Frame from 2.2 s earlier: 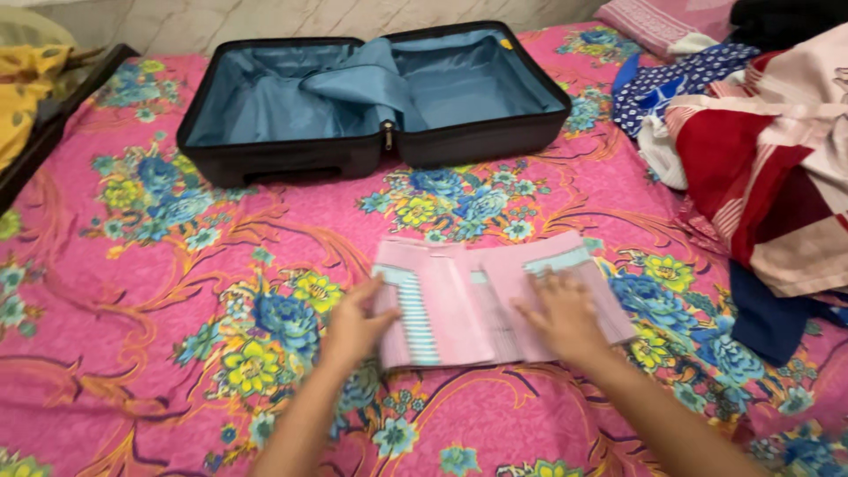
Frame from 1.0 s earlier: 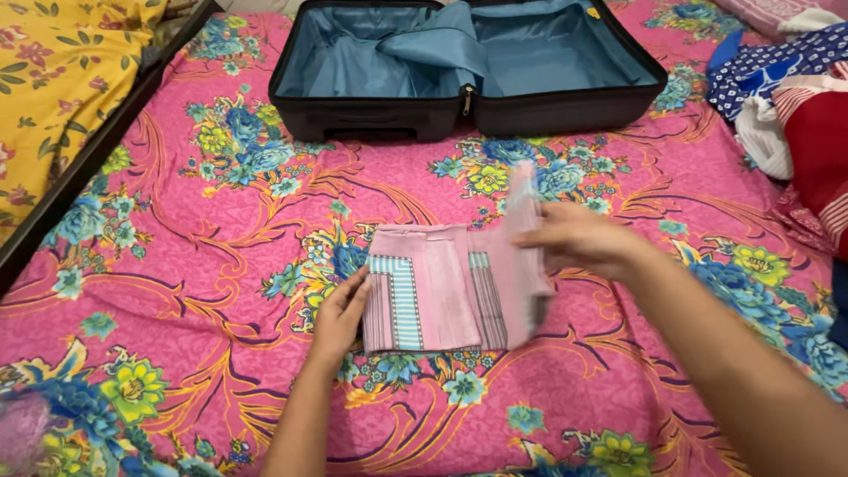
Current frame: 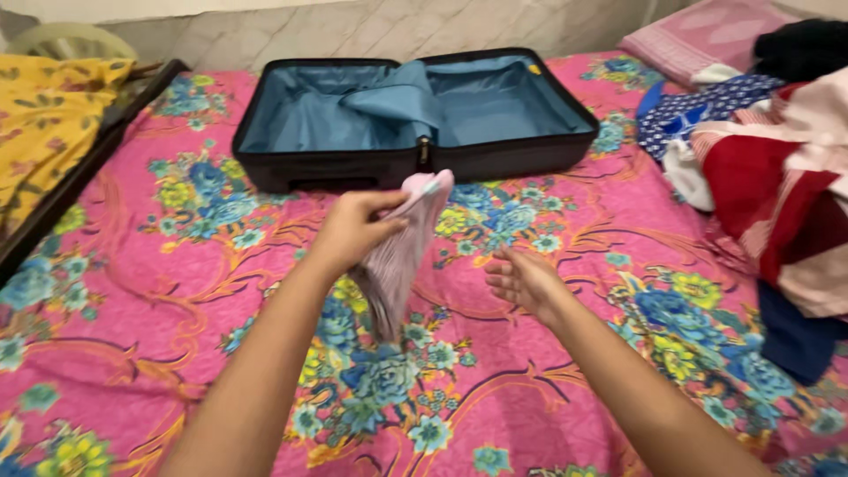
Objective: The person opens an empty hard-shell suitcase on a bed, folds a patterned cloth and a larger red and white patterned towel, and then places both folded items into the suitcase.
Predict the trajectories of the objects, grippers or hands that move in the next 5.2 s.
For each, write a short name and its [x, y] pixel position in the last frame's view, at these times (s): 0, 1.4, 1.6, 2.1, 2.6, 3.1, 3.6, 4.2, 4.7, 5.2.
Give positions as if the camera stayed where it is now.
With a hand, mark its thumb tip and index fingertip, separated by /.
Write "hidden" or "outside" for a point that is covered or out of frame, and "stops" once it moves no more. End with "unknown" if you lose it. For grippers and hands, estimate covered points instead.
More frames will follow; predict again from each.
small pink patterned cloth: [401, 252] [482, 325] [478, 327] [475, 334] [528, 205] [535, 76] [523, 101] [528, 121] stops
red and white patterned towel: [782, 199] [782, 199] [782, 199] [782, 199] [782, 199] [782, 199] [782, 199] [782, 199] [782, 199] [817, 191]
left hand: [404, 230]/[407, 201] [475, 347]/[454, 300] [464, 349]/[438, 300] [465, 335]/[421, 269] [419, 202]/[388, 144] [404, 191]/[374, 142] [410, 196]/[381, 143] [414, 197]/[377, 141] [506, 226]/[472, 174] [575, 269]/[544, 210]
right hand: [504, 249]/[495, 258] [447, 357]/[445, 317] [435, 352]/[447, 304] [496, 314]/[529, 281] [538, 185]/[522, 195] [567, 54]/[560, 57] [527, 91]/[527, 91] [638, 103]/[658, 113] unknown

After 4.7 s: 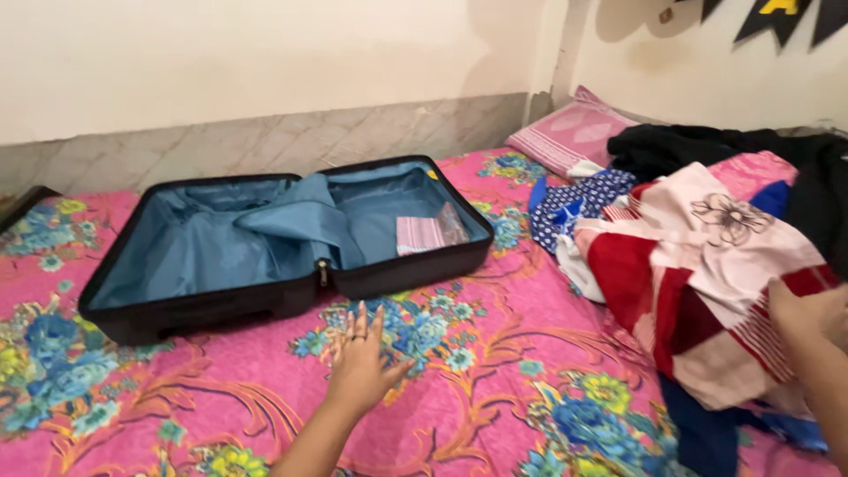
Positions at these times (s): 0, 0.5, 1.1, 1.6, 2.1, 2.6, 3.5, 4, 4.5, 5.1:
red and white patterned towel: [702, 278] [719, 289] [551, 462] [536, 473] [409, 442] [450, 446] outside [394, 441] [381, 445] [387, 447]
left hand: [414, 362]/[374, 308] [485, 417]/[447, 348] [391, 428]/[380, 413] outside [175, 437]/[177, 438] outside outside [244, 401]/[216, 370] outside/[204, 446] outside

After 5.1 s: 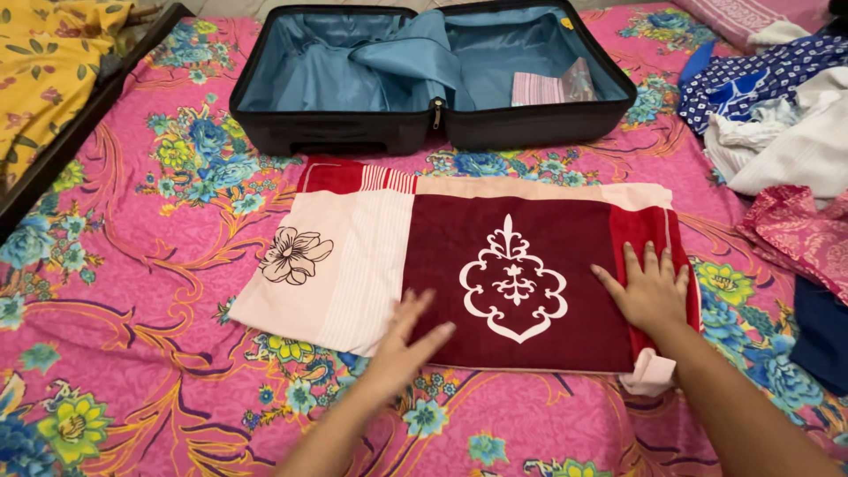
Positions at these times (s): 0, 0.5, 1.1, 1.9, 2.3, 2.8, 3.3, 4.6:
red and white patterned towel: [474, 269] [474, 269] [498, 259] [485, 262] [478, 256] [473, 250] [478, 298] [480, 283]
left hand: [445, 331]/[425, 298] [281, 328]/[269, 335] [231, 271]/[244, 276] [254, 295]/[277, 290] [244, 308]/[254, 279] [250, 292]/[254, 276] [191, 372]/[205, 358] [265, 230]/[271, 249]
right hand: [596, 273]/[632, 242] [661, 311]/[693, 292] [773, 284]/[786, 277] [616, 298]/[648, 262] [653, 310]/[666, 279] [686, 307]/[700, 293] [813, 352]/[807, 339] [690, 222]/[684, 226]

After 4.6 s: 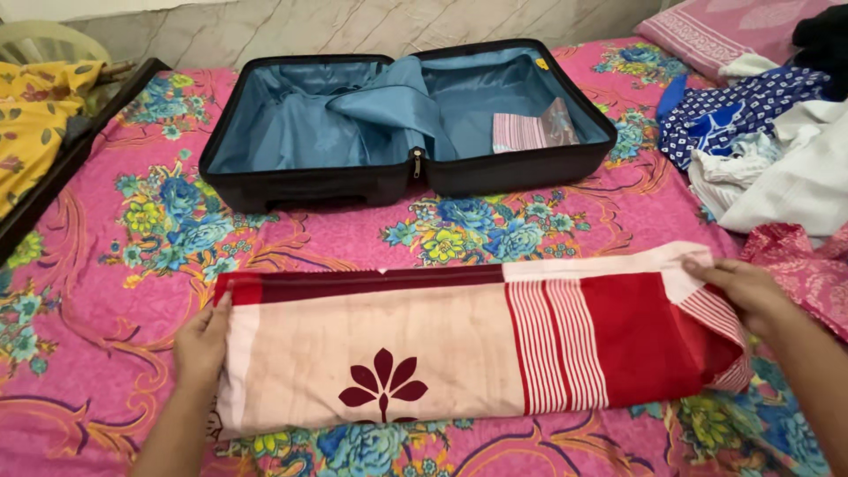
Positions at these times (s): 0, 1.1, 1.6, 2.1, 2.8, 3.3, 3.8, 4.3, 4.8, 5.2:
red and white patterned towel: [470, 344] [475, 346] [476, 371] [479, 374] [448, 335] [475, 401] [458, 302] [452, 264] [472, 383] [484, 386]
left hand: [224, 301]/[232, 321] [205, 403]/[199, 357] [164, 440]/[181, 434] [193, 361]/[225, 368] [39, 345]/[56, 332] [134, 316]/[157, 331] [86, 172]/[101, 189] [105, 307]/[123, 309] outside/[173, 471] [220, 387]/[208, 367]
right hand: [693, 265]/[686, 269] [754, 355]/[749, 347] [767, 363]/[755, 374] [761, 321]/[745, 316] [800, 264]/[774, 258] [789, 274]/[773, 281] [806, 150]/[785, 167] [761, 245]/[733, 253] [765, 384]/[762, 413] [707, 332]/[715, 335]

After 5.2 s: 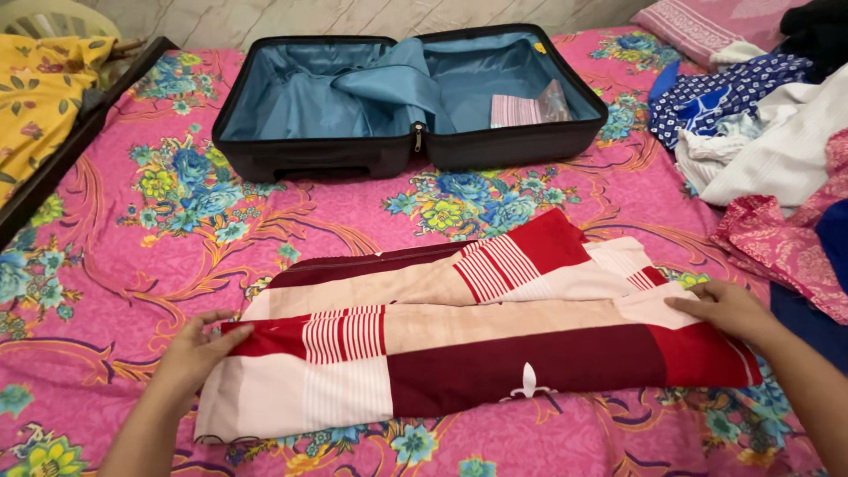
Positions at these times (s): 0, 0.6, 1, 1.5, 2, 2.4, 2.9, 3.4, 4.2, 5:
red and white patterned towel: [477, 338] [466, 295] [461, 305] [453, 236] [449, 259] [455, 279] [446, 280] [457, 264] [470, 273] [472, 283]
left hand: [244, 330]/[232, 316] [184, 288]/[185, 263] [267, 268]/[243, 266] [244, 209]/[247, 215] [210, 325]/[213, 312] [229, 341]/[230, 318] [585, 404]/[601, 354] [613, 350]/[618, 295] [479, 349]/[481, 331] [250, 312]/[233, 332]
right hand: [679, 296]/[688, 301] [709, 211]/[698, 212] [629, 235]/[643, 245] [672, 158]/[662, 158] [681, 279]/[672, 268] [680, 285]/[676, 290] [661, 275]/[675, 271] [686, 202]/[681, 203] [691, 272]/[705, 259] [533, 310]/[554, 263]

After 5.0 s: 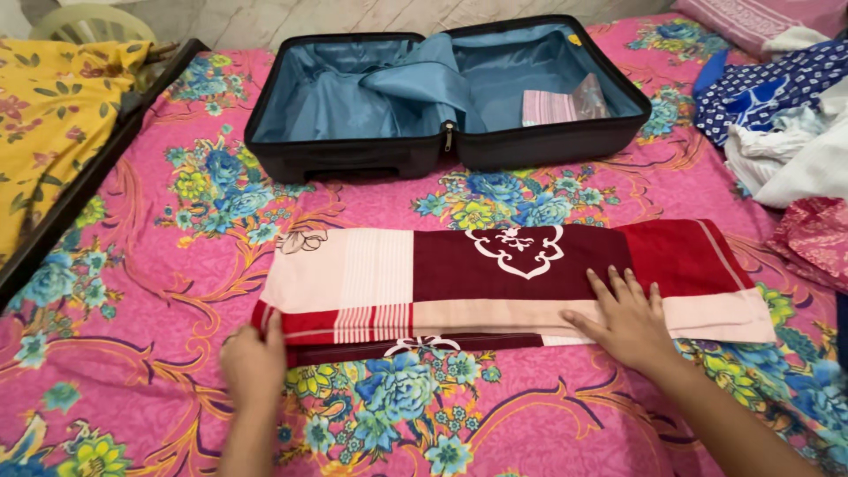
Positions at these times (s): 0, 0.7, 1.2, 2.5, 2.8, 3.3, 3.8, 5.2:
red and white patterned towel: [504, 289] [490, 284] [489, 282] [442, 284] [425, 289] [430, 287] [428, 284] [507, 278]
left hand: [279, 315]/[262, 334] [393, 270]/[354, 239] [395, 266]/[358, 234] [342, 312]/[315, 280] [329, 311]/[305, 288] [316, 299]/[282, 283] [262, 288]/[228, 292] [614, 301]/[588, 264]
right hand: [569, 320]/[593, 270] [452, 288]/[462, 251] [591, 244]/[623, 217] [576, 254]/[585, 243] [465, 320]/[476, 294] [475, 288]/[491, 249] [475, 285]/[491, 246] [617, 275]/[631, 252]

